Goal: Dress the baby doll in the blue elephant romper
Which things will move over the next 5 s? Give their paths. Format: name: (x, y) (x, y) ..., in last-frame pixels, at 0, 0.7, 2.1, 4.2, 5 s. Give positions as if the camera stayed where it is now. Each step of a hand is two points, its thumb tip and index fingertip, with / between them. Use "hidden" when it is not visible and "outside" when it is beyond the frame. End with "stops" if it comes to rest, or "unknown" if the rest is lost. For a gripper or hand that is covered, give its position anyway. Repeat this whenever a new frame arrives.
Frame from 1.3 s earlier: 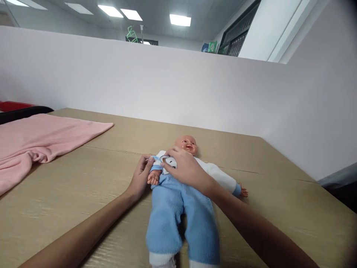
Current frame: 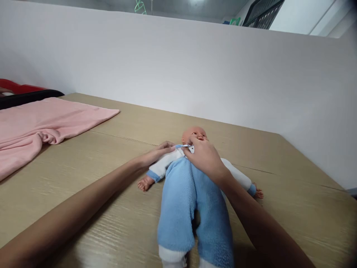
left hand: (175, 151)/(175, 149) (158, 163)/(167, 152) (228, 175)/(227, 175) (206, 155)/(215, 154) (179, 166)/(175, 166)
right hand: (184, 147)/(186, 145) (189, 148)/(194, 154) (220, 170)/(232, 166) (242, 181)/(234, 170) (225, 178)/(222, 177)

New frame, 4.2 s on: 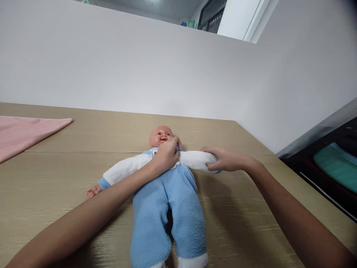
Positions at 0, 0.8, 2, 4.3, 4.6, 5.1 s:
baby doll in white top: (165, 162) (164, 164) (163, 165) (149, 158) (145, 158) (137, 156)
blue elephant romper: (168, 199) (166, 199) (169, 198) (157, 209) (152, 208) (134, 209)
left hand: (173, 152)/(180, 150) (145, 170)/(143, 171) (135, 171)/(138, 164) (111, 154)/(133, 142) (110, 148)/(129, 137) (97, 146)/(120, 138)
right hand: (205, 168)/(198, 160) (189, 170)/(187, 170) (191, 177)/(191, 175) (159, 137)/(158, 134) (155, 138)/(154, 136) (159, 139)/(161, 140)

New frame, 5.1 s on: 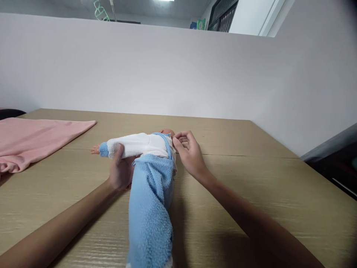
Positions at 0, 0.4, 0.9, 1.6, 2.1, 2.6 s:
baby doll in white top: (153, 154) (148, 151) (150, 152) (149, 151) (150, 150) (141, 151)
blue elephant romper: (152, 201) (142, 198) stops
left hand: (121, 144)/(138, 137) (119, 144)/(129, 136) (121, 142)/(133, 138) (119, 141)/(134, 136) (123, 142)/(140, 136) (125, 142)/(143, 139)
right hand: (174, 138)/(175, 140) (162, 172)/(163, 163) (164, 165)/(166, 161) (171, 169)/(171, 175) (166, 164)/(168, 158) (133, 144)/(141, 147)

